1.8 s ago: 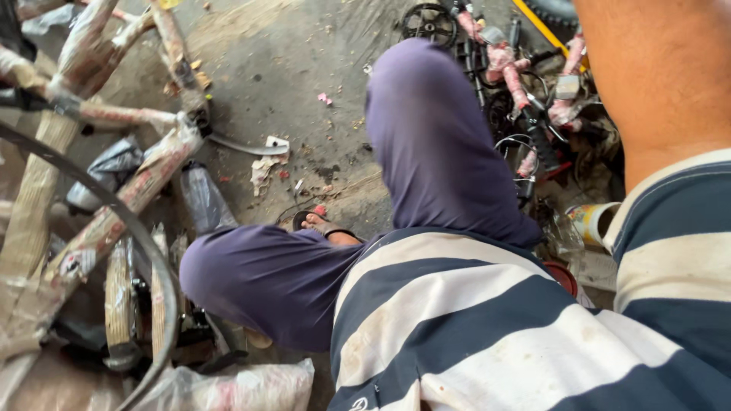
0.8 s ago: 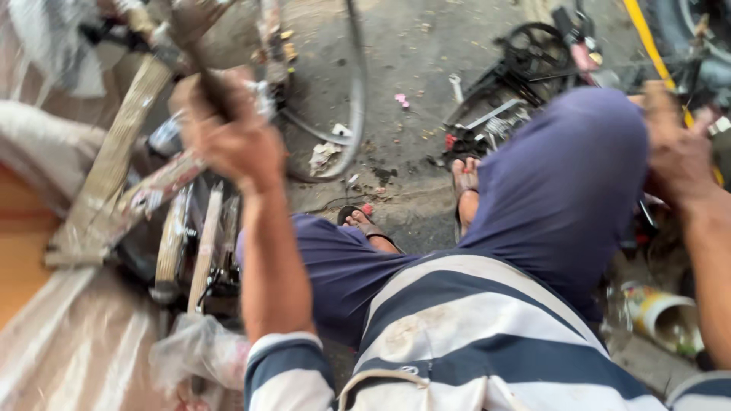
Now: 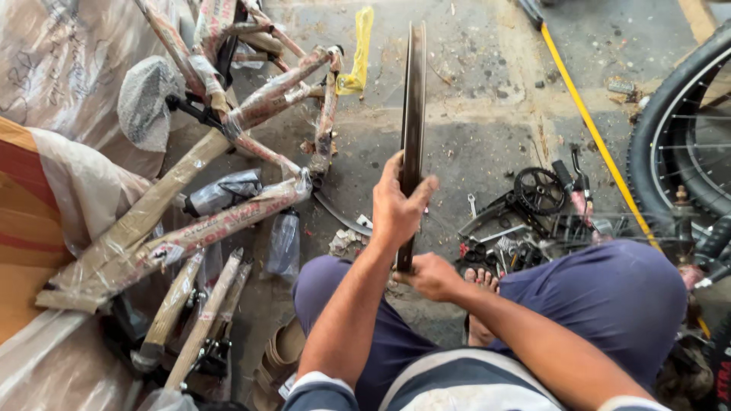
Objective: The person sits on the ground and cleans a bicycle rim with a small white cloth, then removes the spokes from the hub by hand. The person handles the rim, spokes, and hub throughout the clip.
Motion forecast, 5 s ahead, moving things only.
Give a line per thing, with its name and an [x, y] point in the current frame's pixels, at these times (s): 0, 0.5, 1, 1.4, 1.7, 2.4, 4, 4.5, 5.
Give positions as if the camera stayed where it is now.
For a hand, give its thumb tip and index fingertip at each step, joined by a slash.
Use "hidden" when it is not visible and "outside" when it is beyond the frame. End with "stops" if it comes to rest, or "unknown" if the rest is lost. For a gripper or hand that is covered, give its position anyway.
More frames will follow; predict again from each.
metal bicycle rim: [412, 146] [400, 138] [401, 133] [405, 116] [401, 126] [416, 145] [448, 155] stops
left hand: [434, 179]/[413, 156] [425, 178]/[405, 157] [424, 177]/[403, 158] [422, 168]/[412, 171] [407, 168]/[384, 163] [418, 153]/[402, 163] [429, 328]/[427, 322] [450, 313]/[448, 301] [454, 201]/[459, 192]
right hand: [395, 278]/[398, 273] [394, 278]/[405, 272] [396, 268]/[399, 262] [409, 284]/[410, 262] [435, 283]/[436, 258] [441, 283]/[440, 254] unknown

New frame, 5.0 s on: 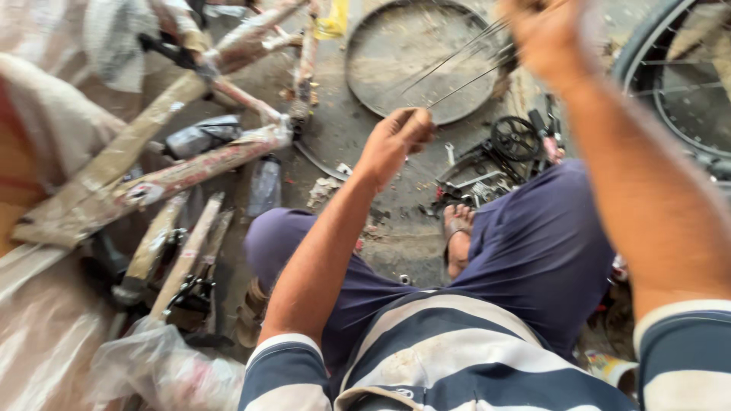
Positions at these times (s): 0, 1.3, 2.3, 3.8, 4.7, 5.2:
left hand: [424, 117]/[430, 115] [338, 127]/[351, 139] [332, 131]/[348, 143] stops

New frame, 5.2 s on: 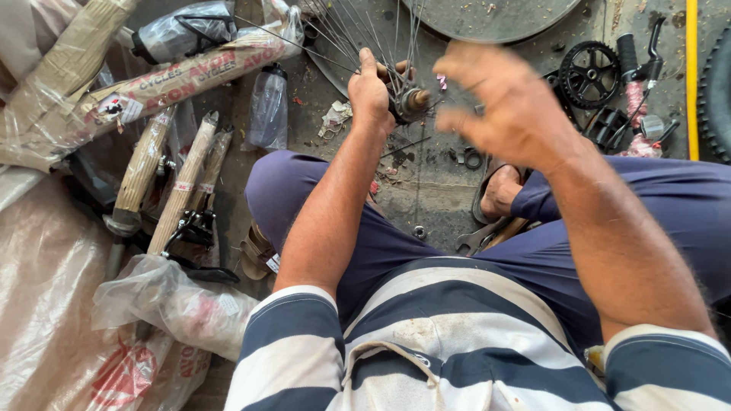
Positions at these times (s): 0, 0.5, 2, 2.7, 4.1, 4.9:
wheel hub with spokes: [408, 103] [405, 102] [403, 107] [426, 139] [434, 103] [422, 84]
left hand: [360, 49]/[382, 70] [360, 47]/[381, 69] [369, 51]/[388, 71] [416, 73]/[423, 97] [443, 108]/[437, 80] [428, 83]/[426, 62]
right hand: [444, 111]/[450, 59] [447, 119]/[434, 70] [457, 117]/[453, 99] [507, 38]/[506, 6] [448, 93]/[458, 87] [463, 125]/[462, 105]

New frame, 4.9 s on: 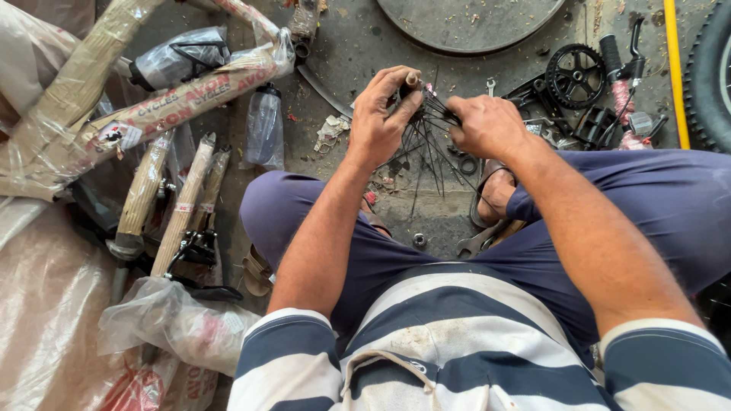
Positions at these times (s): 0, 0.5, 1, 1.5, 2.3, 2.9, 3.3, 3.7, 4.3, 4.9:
wheel hub with spokes: [411, 96] [393, 80] [425, 91] [413, 83] [418, 87] [419, 90] [427, 98] [422, 91] [396, 75] [402, 86]
left hand: [417, 95]/[414, 75] [396, 75]/[395, 56] [428, 93]/[430, 71] [421, 83]/[421, 61] [416, 87]/[422, 78] [421, 84]/[424, 76] [430, 95]/[432, 83] [430, 87]/[429, 74] [411, 65]/[400, 64] [417, 75]/[403, 75]
right hand: [455, 133]/[453, 113] [556, 158]/[535, 118] [514, 139]/[521, 74] [465, 130]/[466, 119] [605, 69]/[599, 58] [449, 156]/[441, 151] [462, 96]/[458, 84] [434, 134]/[453, 122] [424, 151]/[429, 131] [464, 47]/[447, 52]

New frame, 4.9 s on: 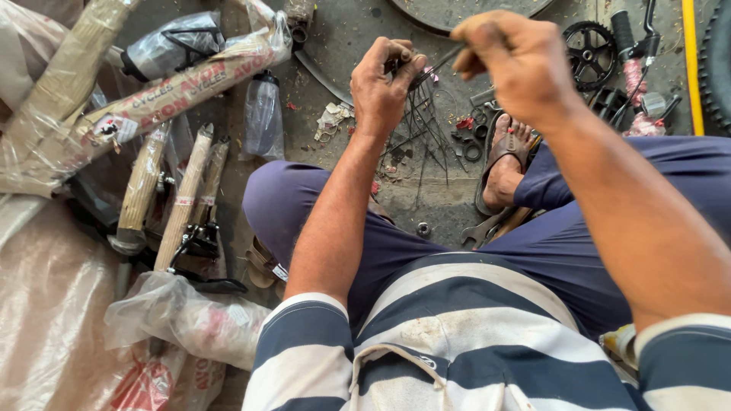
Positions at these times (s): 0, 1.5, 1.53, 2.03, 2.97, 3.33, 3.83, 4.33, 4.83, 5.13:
wheel hub with spokes: [404, 71] [419, 69] [418, 67] [429, 69] [397, 68] [396, 63] [402, 68] [414, 72] [411, 65] [407, 61]
left hand: [420, 58]/[405, 59] [431, 54]/[415, 52] [431, 54]/[416, 51] [441, 70]/[435, 57] [420, 55]/[395, 52] [405, 43]/[387, 38] [409, 45]/[392, 50] [428, 54]/[406, 53] [420, 44]/[400, 51] [419, 40]/[399, 49]
right hand: [471, 27]/[453, 33] [436, 80]/[440, 63] [433, 81]/[439, 63] [441, 63]/[444, 58] [416, 114]/[436, 84] [440, 106]/[444, 88] [488, 83]/[472, 46] [445, 59]/[440, 52] [427, 119]/[432, 108] [418, 100]/[423, 105]

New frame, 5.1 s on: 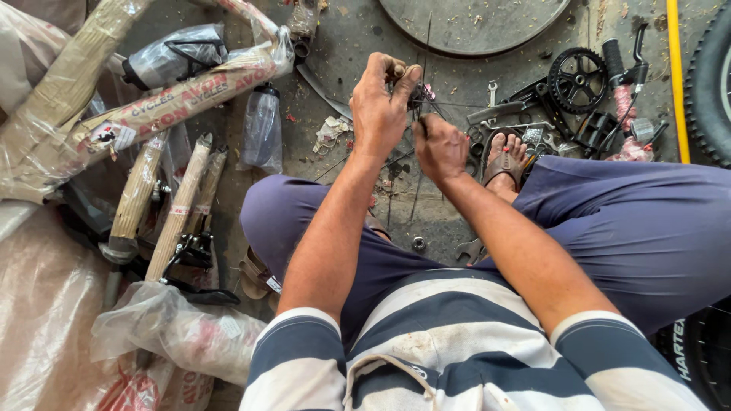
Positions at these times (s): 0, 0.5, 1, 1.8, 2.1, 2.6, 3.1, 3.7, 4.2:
wheel hub with spokes: [405, 85] [385, 82] [397, 86] [380, 83] [402, 94] [408, 94] [418, 98] [454, 92] [426, 107]
left hand: [417, 66]/[398, 73] [391, 54]/[375, 63] [409, 66]/[391, 66] [396, 68]/[382, 68] [417, 77]/[398, 79] [425, 82]/[403, 85] [436, 93]/[420, 86] [440, 126]/[419, 47] [443, 125]/[424, 61]
right hand: [414, 119]/[419, 125] [418, 187]/[424, 188] [398, 110]/[416, 60] [401, 136]/[408, 127] [415, 104]/[418, 92] [416, 117]/[421, 103] [454, 105]/[408, 133] [440, 65]/outside [469, 18]/[477, 30]

